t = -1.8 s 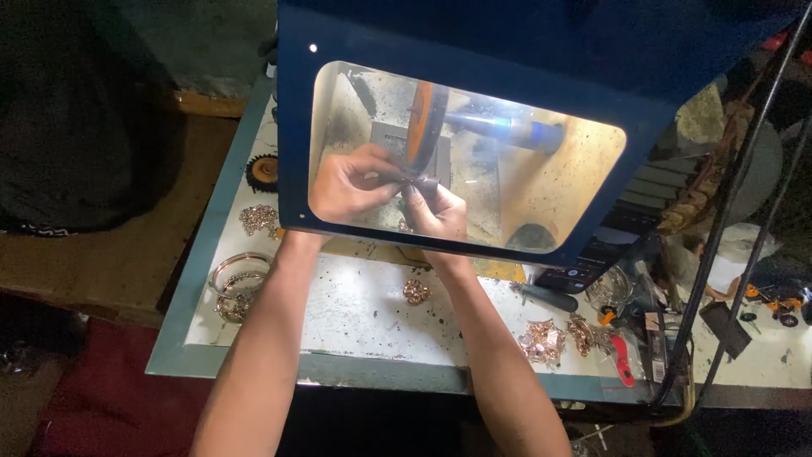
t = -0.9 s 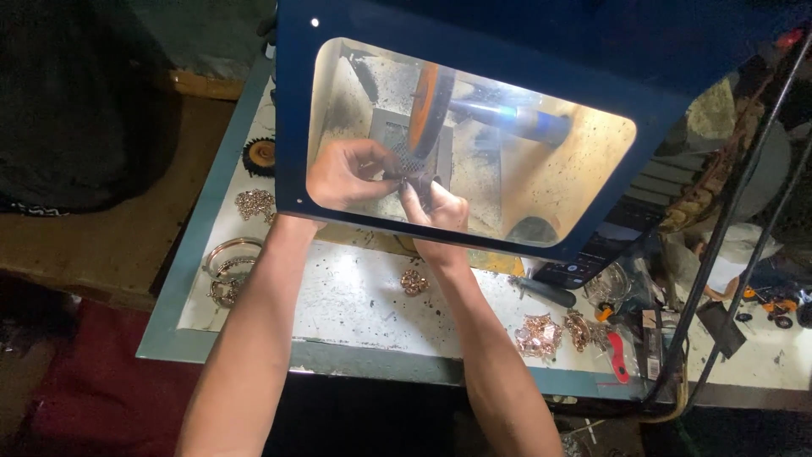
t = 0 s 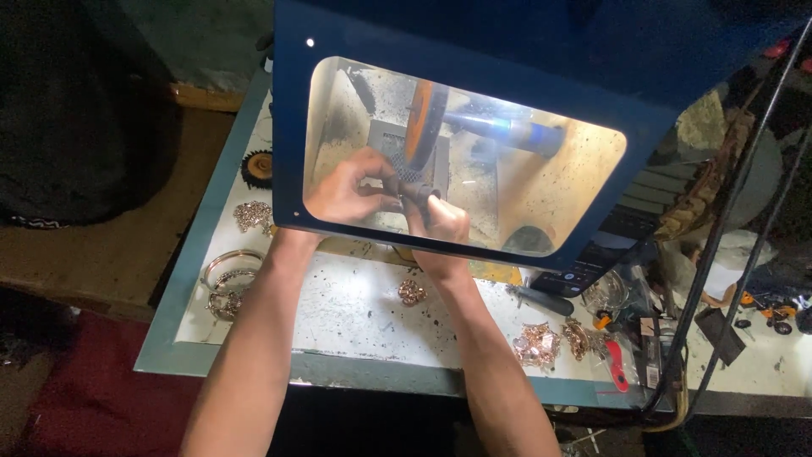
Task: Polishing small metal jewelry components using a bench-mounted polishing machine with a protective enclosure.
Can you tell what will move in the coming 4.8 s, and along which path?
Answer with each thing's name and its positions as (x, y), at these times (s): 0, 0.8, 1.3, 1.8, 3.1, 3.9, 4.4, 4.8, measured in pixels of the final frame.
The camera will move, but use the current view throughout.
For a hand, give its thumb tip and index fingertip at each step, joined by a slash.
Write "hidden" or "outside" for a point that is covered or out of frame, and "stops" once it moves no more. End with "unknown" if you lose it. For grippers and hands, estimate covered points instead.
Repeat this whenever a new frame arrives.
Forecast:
chunky rose-gold link bracelet: (400, 197) (407, 190) (404, 186) (406, 183) stops
left hand: (400, 201)/(400, 183) (404, 187)/(405, 169) (408, 190)/(406, 163) (405, 175)/(389, 145) (402, 174)/(388, 146) (409, 174)/(390, 150) (404, 168)/(390, 152) (402, 165)/(391, 151)
right hand: (397, 187)/(400, 205) (401, 184)/(396, 185) (407, 192)/(398, 190) (406, 177)/(403, 183) (404, 177)/(395, 185) (412, 175)/(405, 189) (409, 176)/(408, 192) (403, 169)/(410, 195)

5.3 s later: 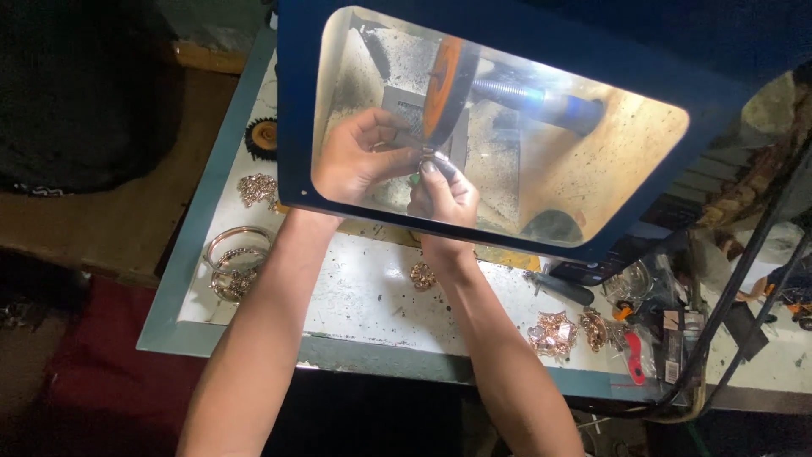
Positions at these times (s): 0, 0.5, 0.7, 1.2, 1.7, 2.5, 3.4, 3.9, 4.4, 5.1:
chunky rose-gold link bracelet: (424, 157) (423, 160) (422, 155) (417, 157) (417, 161) (406, 246) (414, 170) (412, 168) (424, 178) (419, 173)
left hand: (423, 152)/(411, 123) (421, 144)/(410, 126) (418, 143)/(407, 125) (415, 161)/(409, 125) (418, 164)/(415, 132) (396, 128)/(399, 130) (406, 154)/(402, 139) (408, 134)/(405, 116) (426, 138)/(412, 127) (418, 141)/(416, 125)
right hand: (423, 158)/(422, 173) (427, 156)/(424, 165) (422, 152)/(420, 170) (411, 159)/(408, 174) (413, 164)/(412, 173) (360, 300)/(374, 306) (403, 177)/(446, 137) (405, 169)/(408, 167) (425, 152)/(423, 156) (422, 153)/(415, 152)

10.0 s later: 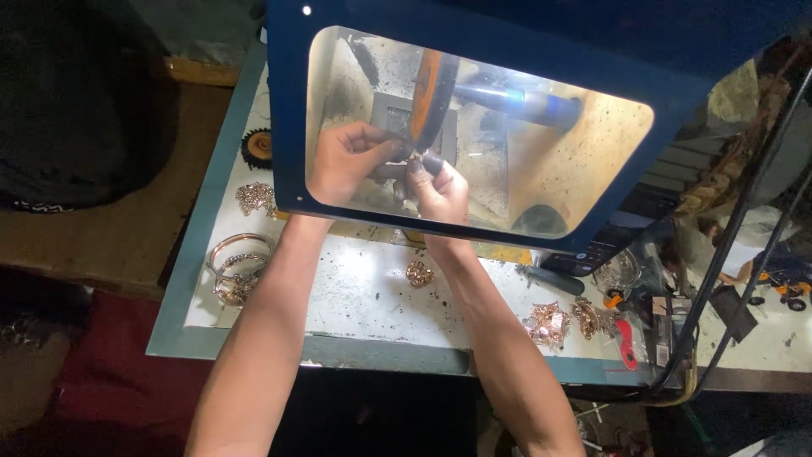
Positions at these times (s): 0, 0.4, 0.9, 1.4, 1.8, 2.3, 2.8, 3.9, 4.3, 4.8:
left hand: (401, 145)/(398, 138) (396, 142)/(392, 135) (400, 143)/(393, 136) (393, 138)/(386, 131) (392, 139)/(387, 130) (389, 138)/(385, 132) (390, 136)/(385, 128) (391, 135)/(383, 126) (394, 137)/(386, 130) (386, 135)/(380, 131)
right hand: (408, 152)/(394, 157) (397, 164)/(391, 166) (410, 153)/(396, 162) (391, 169)/(390, 163) (397, 154)/(383, 159) (405, 148)/(386, 159) (396, 157)/(385, 155) (399, 166)/(395, 162) (401, 150)/(390, 158) (407, 149)/(398, 170)

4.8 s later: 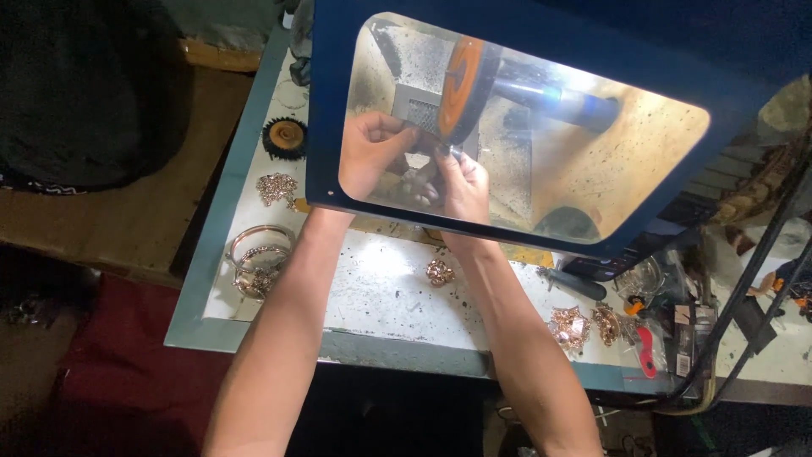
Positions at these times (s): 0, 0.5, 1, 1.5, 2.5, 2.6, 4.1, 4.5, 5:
chunky rose-gold link bracelet: (443, 155) (436, 150) (444, 152) (449, 157) (445, 193) (451, 191) (440, 161) stops
left hand: (418, 128)/(410, 124) (416, 128)/(407, 127) (423, 132)/(415, 131) (425, 137)/(419, 133) (440, 188)/(447, 169) (445, 194)/(451, 174) (442, 147)/(426, 127) stops
right hand: (439, 145)/(429, 166) (433, 136)/(421, 174) (431, 158)/(415, 190) (452, 137)/(442, 188) (442, 193)/(467, 211) (441, 194)/(464, 211) (441, 158)/(433, 162) (447, 150)/(439, 156) (446, 154)/(442, 150)

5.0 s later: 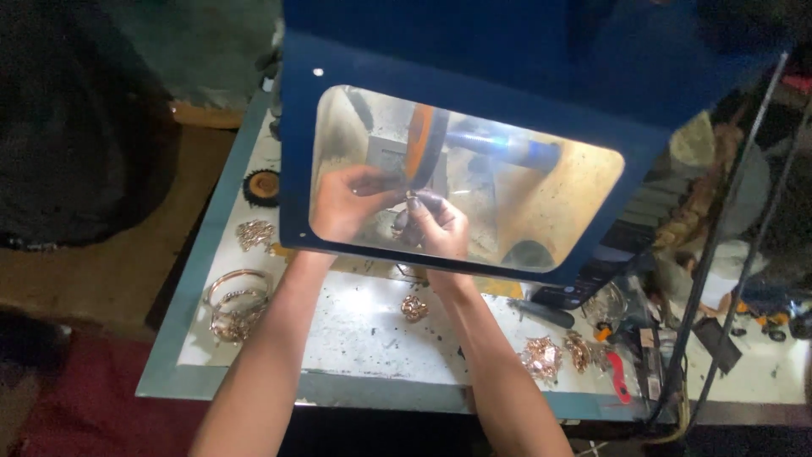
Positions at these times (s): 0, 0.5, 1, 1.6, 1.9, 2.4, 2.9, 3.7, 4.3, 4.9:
chunky rose-gold link bracelet: (410, 203) (412, 201) (413, 199) (433, 281) (440, 294) (459, 336) (448, 337) (426, 357) stops
small bunched rose-gold chain: (414, 308) (414, 308) (414, 308) (414, 308) (414, 308) (414, 308) (414, 308) (414, 308) (414, 297) (407, 288)
left hand: (410, 195)/(396, 171) (414, 192)/(397, 172) (409, 193)/(397, 171) (377, 158)/(388, 176) (379, 162)/(384, 195) (386, 181)/(379, 212) (387, 180)/(378, 211) (383, 183)/(382, 194) (384, 187)/(385, 191) (379, 178)/(384, 206)
right hand: (410, 197)/(407, 194) (411, 196)/(407, 196) (414, 197)/(404, 197) (450, 267)/(454, 254) (475, 318)/(480, 295) (492, 347)/(508, 331) (466, 344)/(486, 333) (426, 373)/(435, 334) (405, 304)/(416, 288) (405, 284)/(396, 239)

